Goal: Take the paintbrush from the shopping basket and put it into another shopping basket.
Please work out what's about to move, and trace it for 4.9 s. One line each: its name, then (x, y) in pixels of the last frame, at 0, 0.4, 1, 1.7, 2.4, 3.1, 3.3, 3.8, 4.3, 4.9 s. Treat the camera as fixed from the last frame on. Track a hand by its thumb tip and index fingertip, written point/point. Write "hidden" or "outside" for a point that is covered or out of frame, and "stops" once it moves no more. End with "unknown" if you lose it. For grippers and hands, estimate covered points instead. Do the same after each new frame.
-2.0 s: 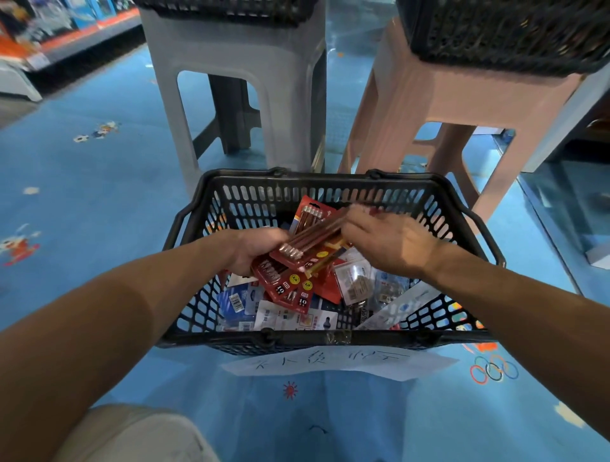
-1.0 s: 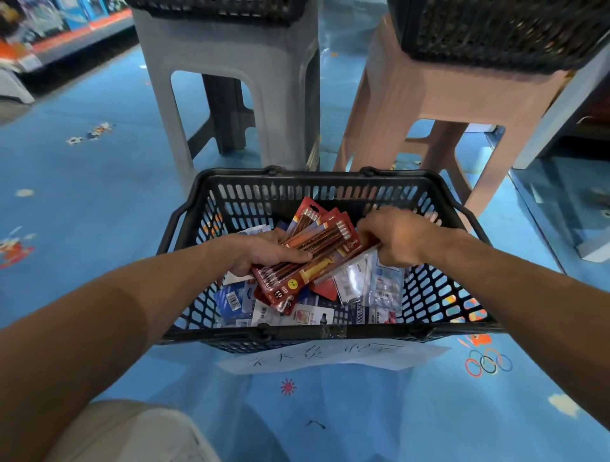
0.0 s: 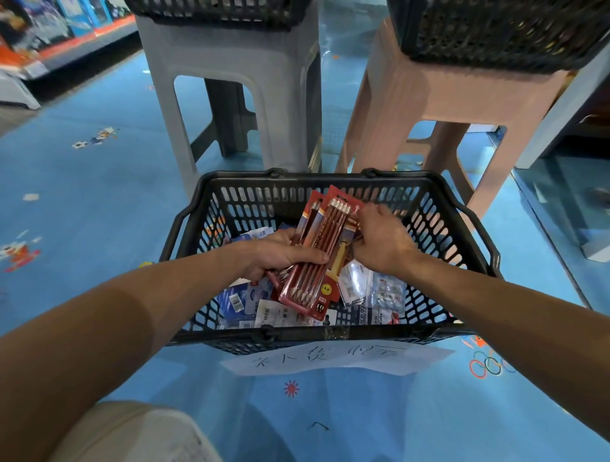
stack of red pencil packs: (321, 251) (329, 230) (338, 225) (348, 216) (335, 203) (332, 146) (355, 16) hidden hidden outside
left hand: (329, 262)/(317, 247) (335, 249)/(327, 228) (344, 251)/(346, 221) (363, 259)/(351, 218) (346, 215)/(342, 219) (331, 131)/(355, 197) (320, 17)/(387, 130) unknown
right hand: (347, 245)/(353, 223) (315, 210)/(318, 216) (316, 211)/(331, 195) (330, 173)/(339, 178) (317, 190)/(334, 190) (311, 149)/(339, 127) outside unknown

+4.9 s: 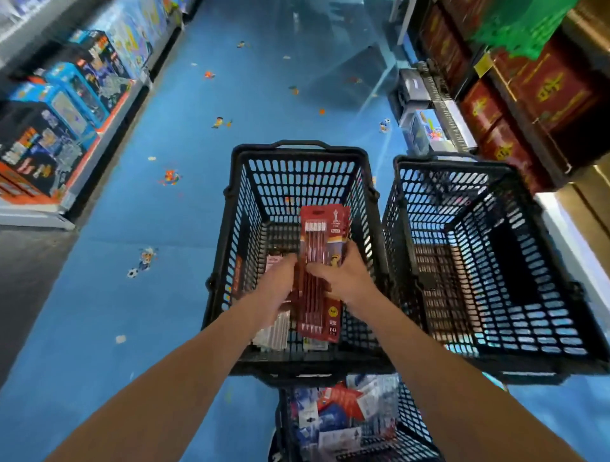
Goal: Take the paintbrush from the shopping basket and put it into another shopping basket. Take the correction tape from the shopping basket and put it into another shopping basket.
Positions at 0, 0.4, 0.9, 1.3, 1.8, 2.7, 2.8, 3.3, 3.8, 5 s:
stack of red pencil packs: (322, 271) (316, 297) (317, 295) (320, 296) (325, 293) (325, 293) (325, 293) hidden hidden hidden
blue sharpener pack: (307, 396) (307, 396) (307, 396) (307, 396) (307, 396) (307, 396) (307, 396) (307, 396) (313, 388) (309, 381)
left hand: (297, 254)/(313, 273) (301, 292)/(311, 291) (306, 289)/(310, 290) (307, 286)/(312, 287) (291, 275)/(285, 260) outside outside (323, 452)/(309, 423) (309, 407)/(304, 387) (313, 390)/(313, 377)
right hand: (305, 268)/(326, 241) (305, 296)/(319, 276) (308, 287)/(319, 269) (318, 285)/(333, 266) (308, 276)/(315, 261) outside outside (353, 443)/(350, 442) (324, 404)/(329, 404) (331, 437)/(332, 432)

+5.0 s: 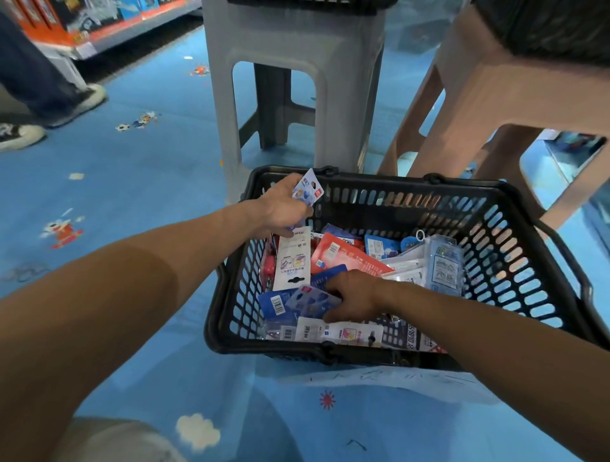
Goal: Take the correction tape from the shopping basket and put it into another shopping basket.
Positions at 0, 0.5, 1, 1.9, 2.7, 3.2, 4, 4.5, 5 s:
blue sharpener pack: (303, 193) (318, 213) (326, 217) (318, 188) (314, 187) (317, 193) (308, 202) hidden hidden
blue sharpener pack: (313, 301) (357, 213) (338, 201) (329, 190) (324, 190) (328, 198) (317, 207) (312, 193) (311, 193)
lilac correction tape pack: (293, 259) (293, 259) (293, 259) (293, 259) (293, 259) (293, 259) (295, 269) (315, 233) (358, 233)
blue Hello Kitty pack: (300, 297) (300, 297) (300, 297) (300, 297) (300, 297) (353, 279) (383, 290) stops
left hand: (308, 213)/(312, 194) (335, 188)/(342, 211) (355, 207)/(349, 208) (343, 207)/(335, 195) (337, 207)/(328, 191) (337, 221)/(328, 204) (329, 226)/(316, 210) (329, 213)/(321, 202) (329, 207)/(320, 199)
right hand: (324, 315)/(329, 306) (363, 229)/(353, 225) (345, 210)/(347, 220) (319, 289)/(311, 249) (325, 299)/(309, 255) (372, 285)/(369, 261) (337, 296)/(301, 260) (333, 226)/(326, 229) (378, 219)/(377, 226)

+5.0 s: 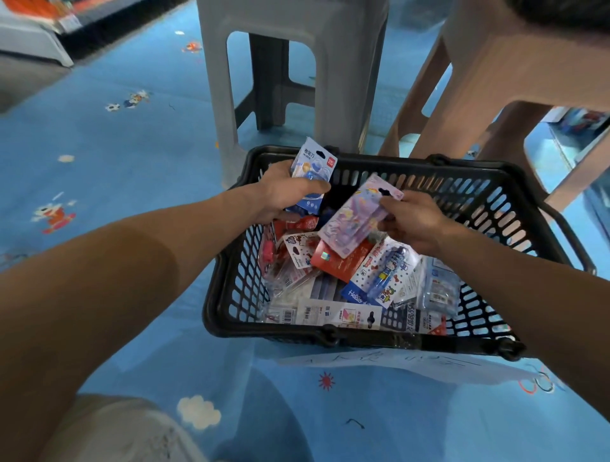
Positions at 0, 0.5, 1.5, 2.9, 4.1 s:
blue sharpener pack: hidden hidden (334, 165) (285, 152) (308, 166)
blue sharpener pack: (310, 174) (323, 181) (351, 174) (302, 159) (316, 193)
pink sharpener pack: (267, 251) (267, 251) (267, 251) (309, 221) (337, 168)
lilac correction tape pack: (359, 215) (362, 234) (360, 270) stops
left hand: (328, 189)/(320, 180) (337, 204)/(327, 187) (361, 180)/(353, 170) (317, 164)/(299, 150) (331, 149)/(347, 176)
right hand: (379, 201)/(378, 209) (376, 230)/(379, 229) (400, 212)/(395, 212) (303, 240)/(321, 228) (326, 185)/(330, 149)

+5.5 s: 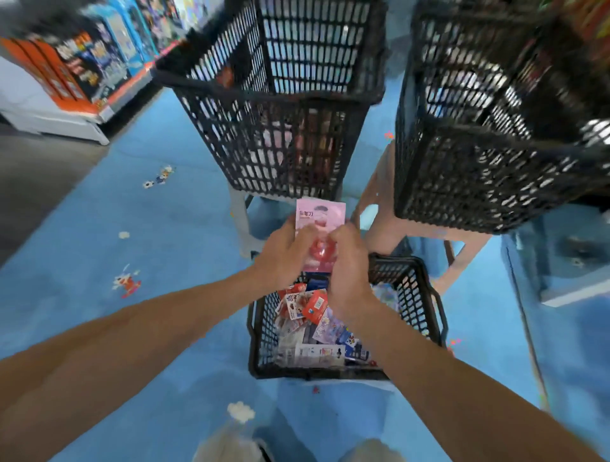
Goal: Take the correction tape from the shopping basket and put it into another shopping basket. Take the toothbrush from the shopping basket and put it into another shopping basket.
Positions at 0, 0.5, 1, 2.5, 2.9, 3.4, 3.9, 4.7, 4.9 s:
pink sharpener pack: (319, 234) outside outside (289, 110) (286, 89) (279, 95) (279, 95) hidden hidden
blue Hello Kitty pack: (354, 343) (354, 343) (354, 343) (354, 343) (354, 343) (354, 343) (354, 343) (354, 343) (354, 322)
left hand: (316, 223)/(323, 224) outside outside (282, 87)/(283, 95) (282, 67)/(280, 72) outside (410, 173)/(389, 170) (334, 320)/(326, 293) (338, 311)/(331, 288)
right hand: (327, 232)/(316, 221) outside outside (295, 92)/(291, 92) (298, 69)/(302, 73) outside (443, 148)/(442, 139) (351, 323)/(360, 311) (346, 318)/(358, 309)

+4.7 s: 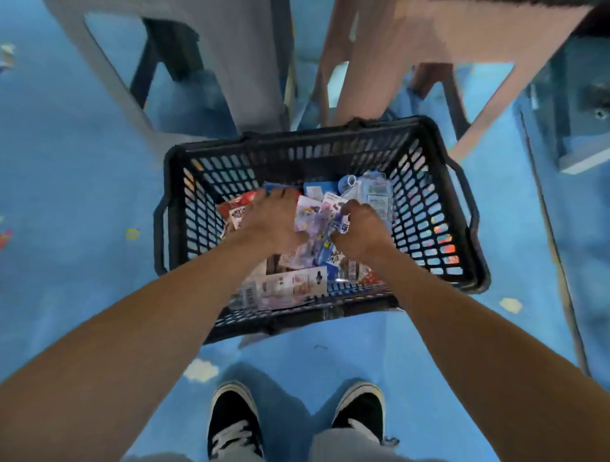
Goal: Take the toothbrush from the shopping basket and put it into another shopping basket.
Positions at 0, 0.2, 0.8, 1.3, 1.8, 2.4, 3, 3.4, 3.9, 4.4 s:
blue Hello Kitty pack: (332, 233) (336, 235) (376, 184) (356, 172) (296, 196) (305, 214) (305, 221) (329, 205) (351, 223) (346, 206)
red Hello Kitty pack: (279, 225) (279, 225) (279, 225) (279, 197) (286, 181) (291, 192) (296, 184) (306, 193) (320, 206) (312, 185)
red Hello Kitty pack: (252, 221) (252, 221) (252, 221) (252, 221) (252, 221) (252, 221) (252, 221) (252, 221) (275, 217) (273, 194)
left hand: (306, 236)/(290, 199) (312, 222)/(298, 193) (292, 193)/(289, 175) (275, 186)/(268, 185) (307, 168)/(299, 177) (281, 222)/(286, 197) (301, 215)/(304, 185) (313, 205)/(310, 203) (256, 241)/(250, 202) (268, 152)/(267, 158)
right hand: (332, 236)/(342, 217) (323, 230)/(340, 215) (367, 160)/(395, 145) (353, 146)/(378, 135) (310, 188)/(318, 181) (315, 180)/(314, 179) (289, 175)/(294, 174) (298, 179)/(310, 169) (304, 202)/(323, 178) (305, 185)/(309, 157)

